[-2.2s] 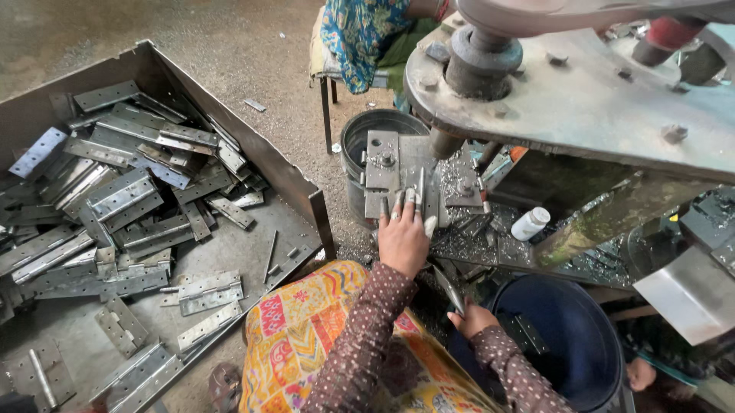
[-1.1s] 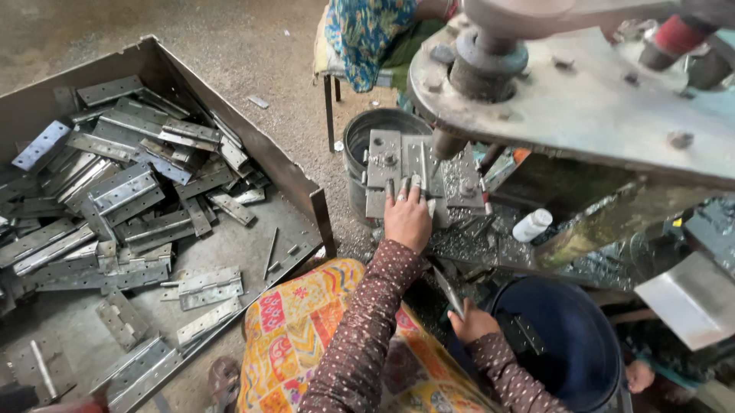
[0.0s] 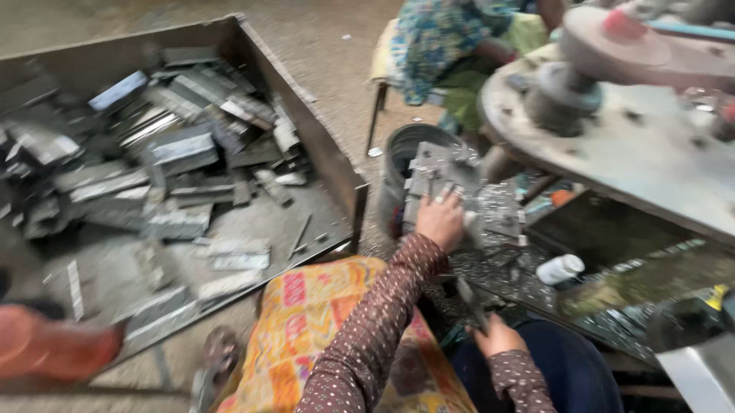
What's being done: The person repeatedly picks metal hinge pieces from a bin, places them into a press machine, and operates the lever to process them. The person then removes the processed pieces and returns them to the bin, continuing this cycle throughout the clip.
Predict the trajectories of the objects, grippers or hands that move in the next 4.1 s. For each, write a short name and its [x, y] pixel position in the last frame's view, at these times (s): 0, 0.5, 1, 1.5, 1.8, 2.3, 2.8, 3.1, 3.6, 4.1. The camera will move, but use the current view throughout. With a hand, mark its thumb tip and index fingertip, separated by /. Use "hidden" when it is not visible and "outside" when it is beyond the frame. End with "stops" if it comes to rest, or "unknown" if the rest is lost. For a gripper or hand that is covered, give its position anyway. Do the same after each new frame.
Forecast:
steel butt hinge: [455, 186] [219, 262] [225, 252] stops
steel butt hinge: [240, 255] [253, 258] [263, 261] [281, 260] [324, 247] [457, 222] [460, 215] [459, 223] [458, 198] [464, 192]
left hand: [473, 213]/[459, 214] [260, 259]/[235, 250] [245, 259]/[234, 243] [261, 267]/[262, 250] [312, 248]/[323, 237] [458, 259]/[463, 237] [446, 247]/[443, 231] [451, 252]/[449, 242] [453, 226]/[450, 222] [453, 227]/[449, 222]
right hand: [471, 326]/[491, 319] [474, 325]/[495, 327] [475, 323]/[496, 323] [476, 326]/[493, 323] [470, 329]/[486, 330] [463, 325]/[486, 324] [462, 335]/[481, 333] [463, 333]/[484, 331] [465, 326]/[487, 326] [461, 332]/[480, 326]

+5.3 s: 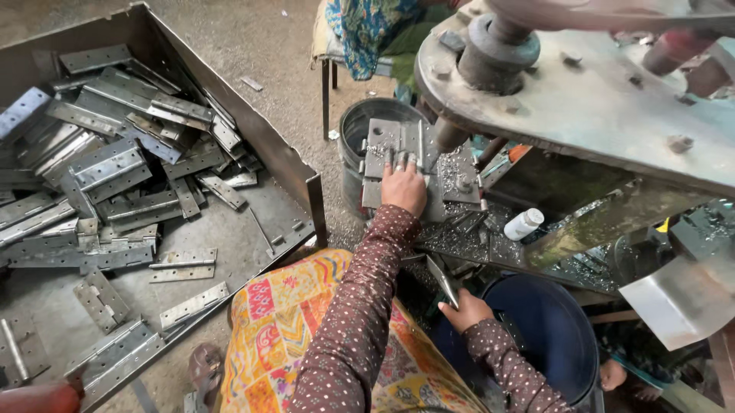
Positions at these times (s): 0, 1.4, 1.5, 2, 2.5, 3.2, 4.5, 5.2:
steel butt hinge: [419, 151] [421, 155] [419, 163] [445, 226] [408, 196] [420, 188] [417, 175] [424, 167]
metal press lever handle: [443, 282] [442, 281] [442, 272] [446, 274] [445, 268] [441, 281] [443, 277] [451, 268]
left hand: [418, 181]/[416, 182] [415, 185]/[411, 187] [420, 199]/[413, 200] [431, 230]/[436, 221] [425, 221]/[402, 199] [422, 216]/[413, 201] [413, 205]/[410, 201] [420, 200]/[417, 196]
right hand: [439, 305]/[459, 303] [441, 301]/[458, 299] [452, 288]/[466, 281] [460, 279]/[477, 262] [459, 282]/[474, 267] [436, 304]/[452, 289] [442, 302]/[461, 295] [449, 296]/[470, 289]

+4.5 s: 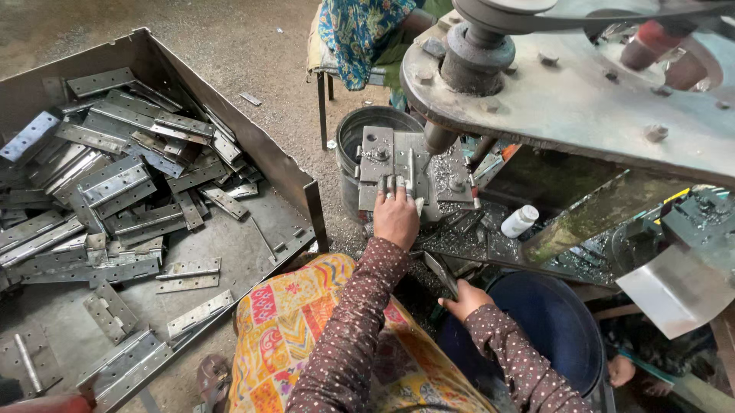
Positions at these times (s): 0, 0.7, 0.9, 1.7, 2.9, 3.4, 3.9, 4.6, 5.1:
steel butt hinge: [410, 177] [417, 169] [416, 163] [413, 148] [98, 278] [125, 271] stops
steel butt hinge: [110, 313] [110, 313] [110, 313] [110, 313] [110, 313] [111, 297] [357, 200] [418, 193] [418, 190]
metal press lever handle: [442, 276] [450, 268] [443, 285] [442, 285] hidden [467, 270] [450, 276] [445, 286] [442, 277]
left hand: [409, 206]/[405, 202] [415, 201]/[412, 197] [416, 194]/[413, 191] [413, 190]/[410, 189] [161, 268]/[127, 267] [120, 318]/[101, 312] [342, 209]/[338, 192] [419, 231]/[413, 220] [420, 229]/[411, 223]

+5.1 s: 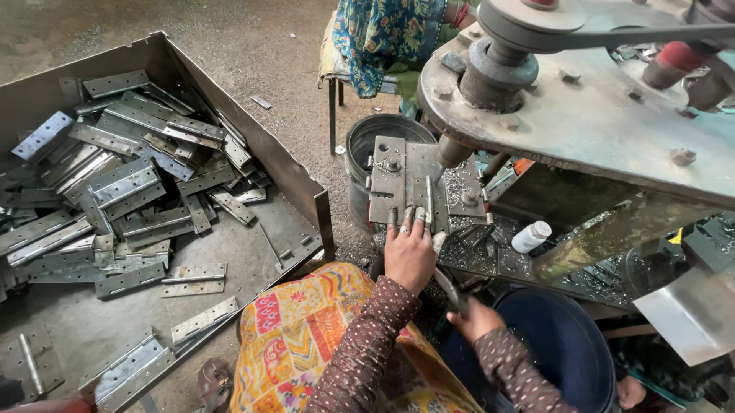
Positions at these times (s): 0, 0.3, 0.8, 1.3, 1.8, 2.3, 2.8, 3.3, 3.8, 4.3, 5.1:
steel butt hinge: [427, 204] [431, 203] [426, 197] [425, 184] [420, 169] [426, 198] [443, 211] [400, 212] [425, 206] [425, 208] [424, 192]
metal press lever handle: [449, 291] [451, 300] [449, 306] [448, 309] [447, 302] [453, 289] [452, 288] [452, 291] [447, 298] [446, 307] [449, 300]
left hand: [429, 244]/[421, 238] [422, 242]/[419, 237] [418, 233]/[415, 226] [425, 216]/[423, 213] [417, 202]/[416, 203] [438, 234]/[428, 235] [446, 227]/[445, 221] [422, 240]/[405, 222] [432, 230]/[420, 218] [423, 231]/[418, 218] [422, 227]/[419, 222]
right hand: [448, 315]/[467, 308] [450, 323]/[467, 315] [446, 331]/[464, 322] [446, 328]/[464, 319] [448, 325]/[468, 315] [459, 303]/[474, 295] [458, 302]/[481, 275] [457, 303]/[476, 281] [446, 321]/[462, 313] stops

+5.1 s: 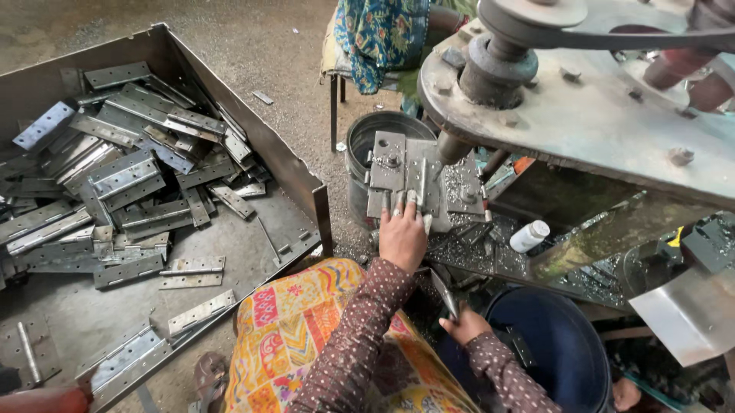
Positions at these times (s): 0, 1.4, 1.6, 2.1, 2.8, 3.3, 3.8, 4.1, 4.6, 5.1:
steel butt hinge: [421, 187] [418, 166] [424, 165] [397, 183] [127, 374] stops
steel butt hinge: [202, 313] [202, 313] [202, 313] [202, 313] [207, 317] [209, 316] [420, 200] [411, 218] [429, 213] [422, 212]
metal press lever handle: [446, 295] [445, 289] [442, 303] [455, 293] [469, 286] [461, 292] [453, 291] [451, 294] [456, 294] [445, 309]
left hand: [419, 222]/[417, 217] [418, 202]/[415, 202] [424, 207]/[415, 209] [424, 210]/[413, 205] [202, 317]/[209, 304] [206, 319]/[210, 311] [422, 234]/[416, 208] [431, 248]/[420, 227] [440, 243]/[426, 229] [428, 236]/[419, 220]
right hand: [442, 318]/[459, 310] [444, 315]/[465, 307] [438, 324]/[457, 312] [453, 311]/[473, 305] [459, 309]/[478, 311] [459, 312]/[479, 308] [450, 314]/[472, 312] [446, 318]/[471, 310] [452, 317]/[471, 307] [444, 327]/[461, 320]

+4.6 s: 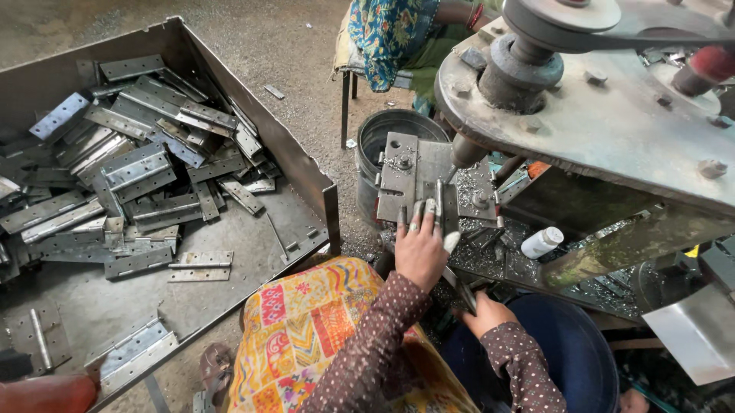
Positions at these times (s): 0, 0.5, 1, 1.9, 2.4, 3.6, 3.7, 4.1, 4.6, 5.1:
steel butt hinge: [436, 208] [429, 207] [432, 205] [434, 190] [434, 178] [433, 160] [434, 166] [449, 233] [419, 199] [433, 200]
metal press lever handle: [462, 290] [450, 305] [452, 304] [459, 293] [453, 297] [451, 298] [456, 292] [472, 292] [460, 286] [454, 282]
left hand: [446, 239]/[433, 224] [434, 231]/[426, 215] [428, 235]/[425, 221] [433, 220]/[429, 212] [432, 213]/[428, 205] [429, 194]/[425, 197] [431, 197]/[426, 200] [446, 260]/[448, 234] [442, 220]/[437, 201] [447, 231]/[432, 216]
right hand: [457, 313]/[476, 303] [449, 323]/[466, 317] [449, 323]/[466, 316] [456, 313]/[475, 309] [451, 320]/[469, 317] [447, 319]/[464, 314] [455, 309]/[472, 308] [479, 282]/[492, 275] [473, 287]/[487, 283] [465, 295]/[480, 288]

